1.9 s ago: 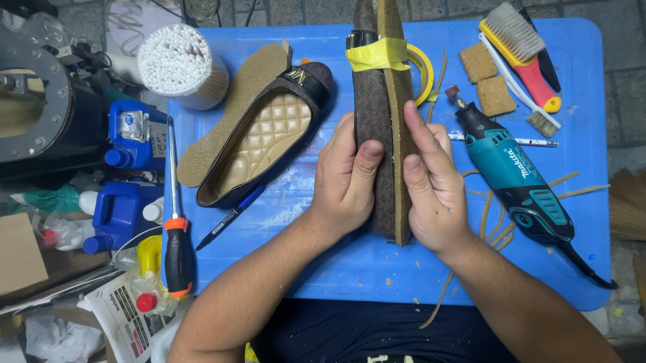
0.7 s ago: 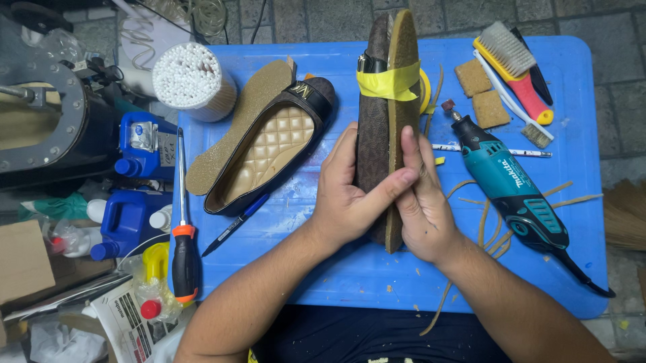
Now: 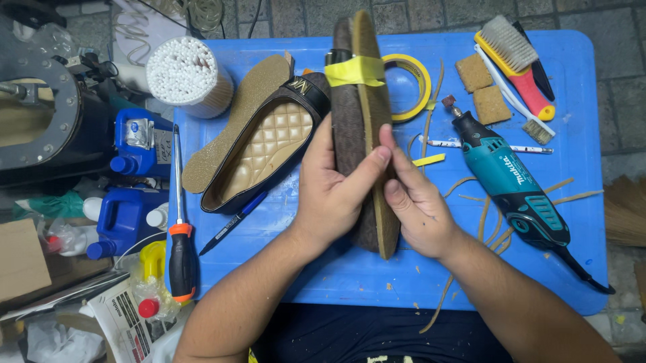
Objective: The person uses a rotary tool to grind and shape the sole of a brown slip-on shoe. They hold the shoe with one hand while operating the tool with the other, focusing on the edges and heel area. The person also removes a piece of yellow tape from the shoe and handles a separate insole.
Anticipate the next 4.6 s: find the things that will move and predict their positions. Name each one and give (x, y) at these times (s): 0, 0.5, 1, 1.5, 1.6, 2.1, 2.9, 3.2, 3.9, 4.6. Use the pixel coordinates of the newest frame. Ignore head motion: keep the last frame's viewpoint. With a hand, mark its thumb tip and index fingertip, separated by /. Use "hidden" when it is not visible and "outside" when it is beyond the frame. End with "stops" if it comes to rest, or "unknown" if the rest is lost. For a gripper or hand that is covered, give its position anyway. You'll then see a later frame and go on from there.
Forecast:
brown slip-on shoe with tan sole and yellow tape: (361, 133) (331, 134) (403, 113) (436, 114) (439, 114) (406, 129) (414, 104) (377, 119) (375, 159) (323, 140)
left hand: (382, 154)/(371, 114) (356, 135)/(336, 108) (403, 174)/(386, 104) (406, 178)/(402, 137) (405, 188)/(413, 151) (408, 231)/(436, 139) (356, 140)/(339, 106) (349, 134)/(319, 71) (367, 189)/(347, 108) (234, 178)/(214, 100)
right hand: (387, 185)/(383, 135) (382, 183)/(365, 150) (439, 153)/(433, 102) (453, 164)/(469, 106) (459, 162)/(472, 109) (458, 164)/(430, 134) (457, 145)/(409, 123) (423, 170)/(394, 141) (409, 173)/(404, 146) (420, 169)/(445, 118)

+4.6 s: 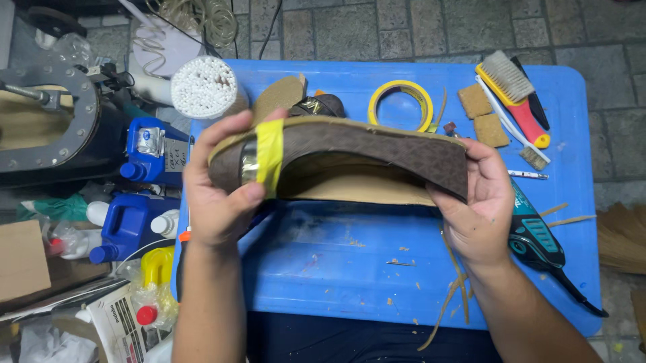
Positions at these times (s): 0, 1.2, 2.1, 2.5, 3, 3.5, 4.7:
brown slip-on shoe with tan sole and yellow tape: (341, 157) (369, 225) (342, 264) (320, 260) (321, 259) (330, 259) (329, 261)
small yellow-handled blade: hidden hidden (420, 182) (410, 181) (399, 206) (392, 208) (399, 220)
left hand: (260, 190)/(244, 118) (357, 232)/(373, 187) (364, 266)/(367, 221) (358, 259)/(370, 216) (374, 278)/(376, 218) (399, 304)/(377, 238) (386, 294)/(383, 234)
right hand: (430, 188)/(455, 142) (432, 232)/(427, 192) (442, 200)/(436, 186) (426, 195)/(414, 177) (401, 219)/(398, 212) (396, 217)/(389, 216) (404, 230)/(403, 226)

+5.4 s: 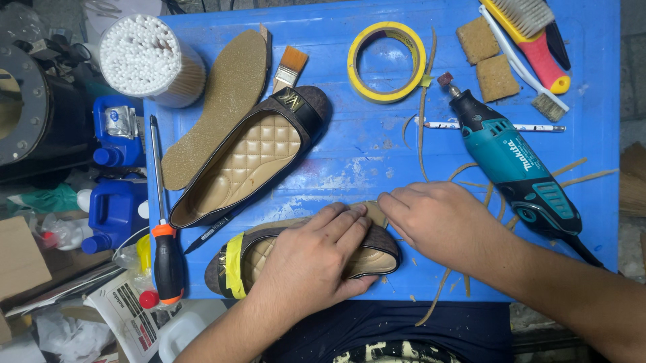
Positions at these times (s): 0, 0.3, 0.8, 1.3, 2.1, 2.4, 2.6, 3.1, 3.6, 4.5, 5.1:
brown slip-on shoe with tan sole and yellow tape: (305, 254) (305, 254) (306, 254) (306, 252) (283, 240) (281, 240) (281, 239) (311, 247) (308, 248) (317, 249) (337, 259)
small yellow-handled blade: (385, 206) (387, 208) (389, 212) (392, 212) (385, 199) (382, 195) (385, 195) (369, 170) (370, 171) (371, 169) hidden
left hand: (369, 281)/(362, 217) (371, 279)/(362, 218) (370, 278)/(362, 219) (372, 281)/(365, 220) (357, 215)/(369, 177) (343, 211)/(365, 173) (347, 211)/(369, 174) (364, 204)/(348, 163) (358, 201)/(344, 163) (355, 188)/(337, 155) (355, 175)/(329, 158)
right hand: (393, 229)/(388, 211) (395, 231)/(395, 218) (396, 227)/(400, 221) (398, 226)/(405, 224) (387, 201)/(393, 202) (385, 207)/(399, 213) (386, 210)/(402, 215) (377, 180)/(385, 179) (378, 185)/(389, 189) (373, 179)/(387, 184) (372, 172)/(385, 177)

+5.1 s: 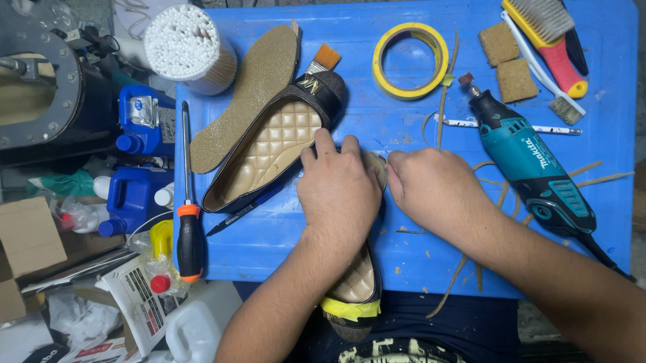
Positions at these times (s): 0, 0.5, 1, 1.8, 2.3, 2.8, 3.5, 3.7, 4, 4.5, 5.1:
brown slip-on shoe with tan sole and yellow tape: (351, 252) (350, 253) (352, 254) (349, 243) (370, 229) (373, 220) (386, 285) (393, 296) (361, 277) (340, 254) (347, 240)
small yellow-handled blade: hidden hidden (399, 182) (437, 160) (462, 173) (478, 163) (459, 312) (432, 331) (413, 305) (419, 185) (409, 202)
left hand: (372, 172)/(349, 154) (369, 171)/(344, 155) (371, 174)/(346, 153) (342, 176)/(348, 177) (383, 176)/(394, 161) (395, 152)/(395, 157) (433, 181)/(409, 173) (455, 236)/(443, 213) (387, 223)/(382, 205) (371, 204)/(381, 184) (377, 209)/(380, 186)
right hand: (389, 169)/(401, 175) (386, 182)/(397, 191) (397, 190)/(408, 196) (388, 182)/(425, 175) (401, 187)/(444, 182) (476, 194)/(463, 174) (416, 328)/(441, 313) (396, 318)/(423, 312) (402, 311)/(415, 293) (415, 190)/(401, 165) (410, 217)/(402, 179)

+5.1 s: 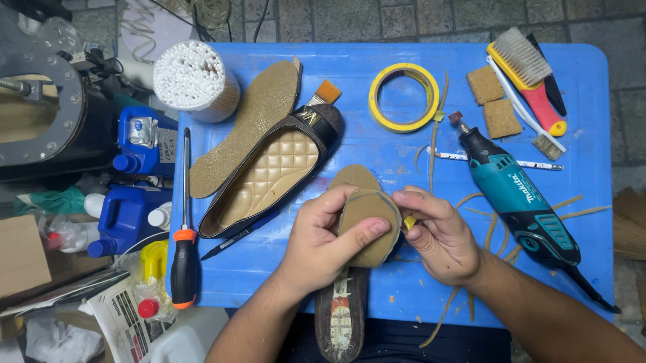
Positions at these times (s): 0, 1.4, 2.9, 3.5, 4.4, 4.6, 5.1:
left hand: (380, 228)/(383, 206) (385, 227)/(386, 213) (390, 238)/(392, 225) (390, 242)/(392, 225) (396, 253)/(401, 230) (397, 254)/(402, 229) (397, 256)/(397, 232)
right hand: (409, 236)/(402, 200) (407, 231)/(402, 210) (414, 230)/(404, 209) (415, 231)/(401, 214) (414, 235)/(396, 218) (415, 235)/(397, 220) (415, 231)/(398, 224)

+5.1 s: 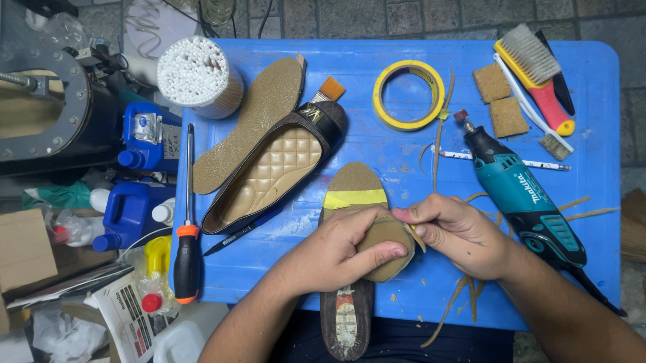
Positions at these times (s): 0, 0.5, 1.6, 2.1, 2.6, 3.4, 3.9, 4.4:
small yellow-handled blade: (412, 228) (420, 224) (415, 230) (417, 238) (420, 233) (425, 236) (419, 245) (417, 249)
left hand: (402, 256)/(402, 232) (400, 246)/(408, 233) (404, 255)/(406, 243) (404, 265)/(417, 234) (408, 279)/(412, 248) (408, 265)/(411, 266) (403, 274)/(403, 272) (401, 283)/(397, 278)
right hand: (421, 230)/(403, 223) (432, 230)/(407, 216) (421, 233)/(401, 224) (424, 243)/(406, 239) (427, 235)/(413, 230) (432, 240)/(406, 229) (427, 248)/(408, 241) (425, 251)/(405, 247)

